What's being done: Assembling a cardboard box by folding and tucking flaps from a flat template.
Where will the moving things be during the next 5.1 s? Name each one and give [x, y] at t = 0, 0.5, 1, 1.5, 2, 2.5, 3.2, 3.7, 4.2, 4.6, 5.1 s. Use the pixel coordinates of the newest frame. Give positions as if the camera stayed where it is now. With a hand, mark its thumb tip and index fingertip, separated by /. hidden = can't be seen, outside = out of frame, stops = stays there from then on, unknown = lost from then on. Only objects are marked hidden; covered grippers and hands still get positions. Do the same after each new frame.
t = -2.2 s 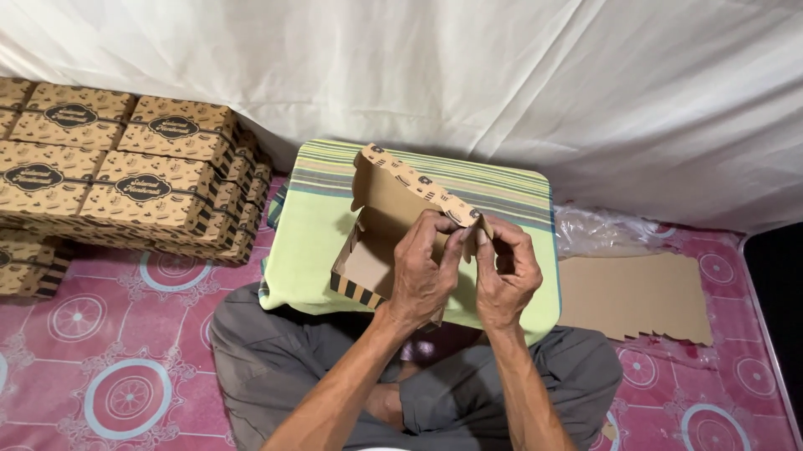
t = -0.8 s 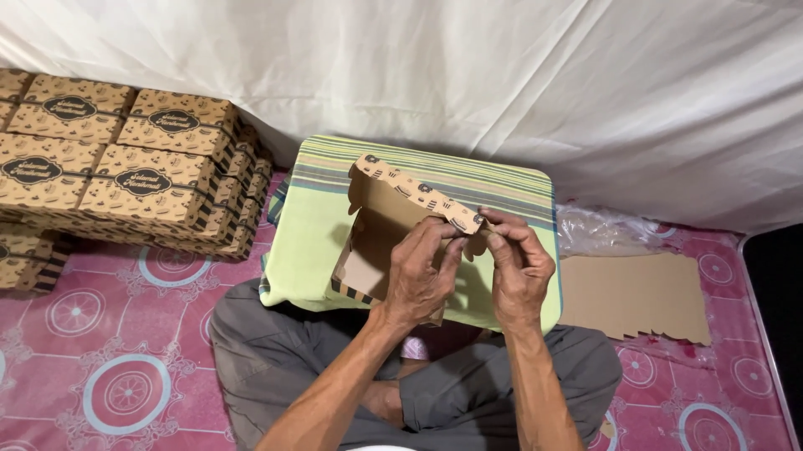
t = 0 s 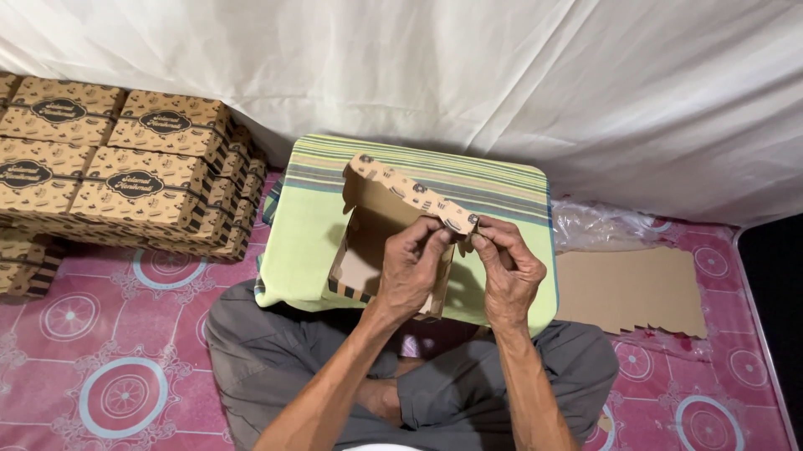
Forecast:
printed brown cardboard box: [393, 239] [395, 237] [390, 242] [393, 241] [389, 232] [397, 244] [419, 251] [417, 271] [418, 279] stops
left hand: [447, 236]/[451, 234] [466, 231]/[464, 233] [462, 229]/[460, 236] [468, 231]/[462, 229] [459, 225]/[458, 231] [459, 234]/[464, 237] [352, 218]/[359, 169] [367, 313]/[383, 292] [367, 327]/[377, 295] [362, 328]/[374, 298] [368, 330]/[361, 300]
right hand: [478, 238]/[480, 234] [480, 233]/[481, 229] [482, 239]/[485, 231] [484, 240]/[486, 237] [478, 248]/[472, 234] [473, 234]/[502, 213] [496, 215]/[498, 184] [487, 284]/[473, 269] [483, 307]/[469, 281] [465, 320]/[459, 288] [444, 313]/[430, 300]

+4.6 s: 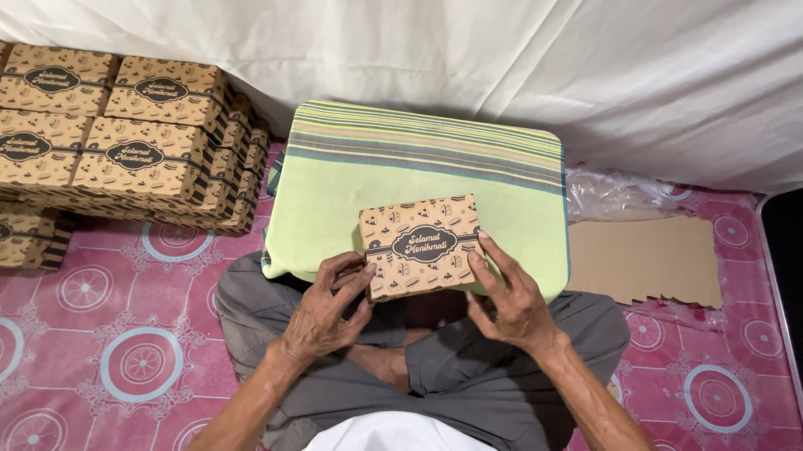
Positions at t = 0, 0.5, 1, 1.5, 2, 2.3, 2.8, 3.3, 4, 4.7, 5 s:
printed brown cardboard box: [423, 247] [422, 244] [420, 241] [419, 235] [423, 233] [424, 232] [424, 230] [422, 231] [425, 230] [417, 231] [418, 228]
left hand: [368, 294]/[381, 264] [374, 296]/[367, 266] [385, 288]/[376, 250] [396, 278]/[410, 268] [364, 253]/[350, 267] [371, 244]/[365, 272] [366, 202]/[362, 241] [372, 187]/[363, 220] [461, 185]/[446, 193] [368, 193]/[360, 196] [371, 197]/[339, 171]
right hand: [473, 288]/[468, 254] [452, 280]/[437, 266] [437, 288]/[429, 262] [452, 275]/[434, 263] [461, 275]/[438, 260] [457, 274]/[438, 260] [457, 274]/[439, 259] [456, 273]/[439, 259] [460, 270]/[442, 253] [452, 268]/[437, 252] [450, 260]/[450, 235]

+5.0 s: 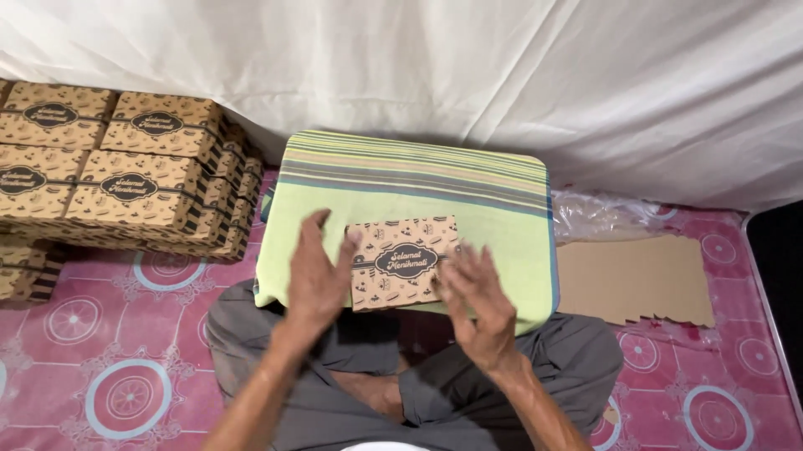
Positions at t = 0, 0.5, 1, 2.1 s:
left hand: [357, 233]/[327, 208] [347, 243]/[334, 218] [386, 234]/[391, 231] [353, 228]/[347, 211]
right hand: [437, 292]/[436, 268] [450, 239]/[448, 214] [414, 231]/[414, 227] [450, 251]/[449, 226]

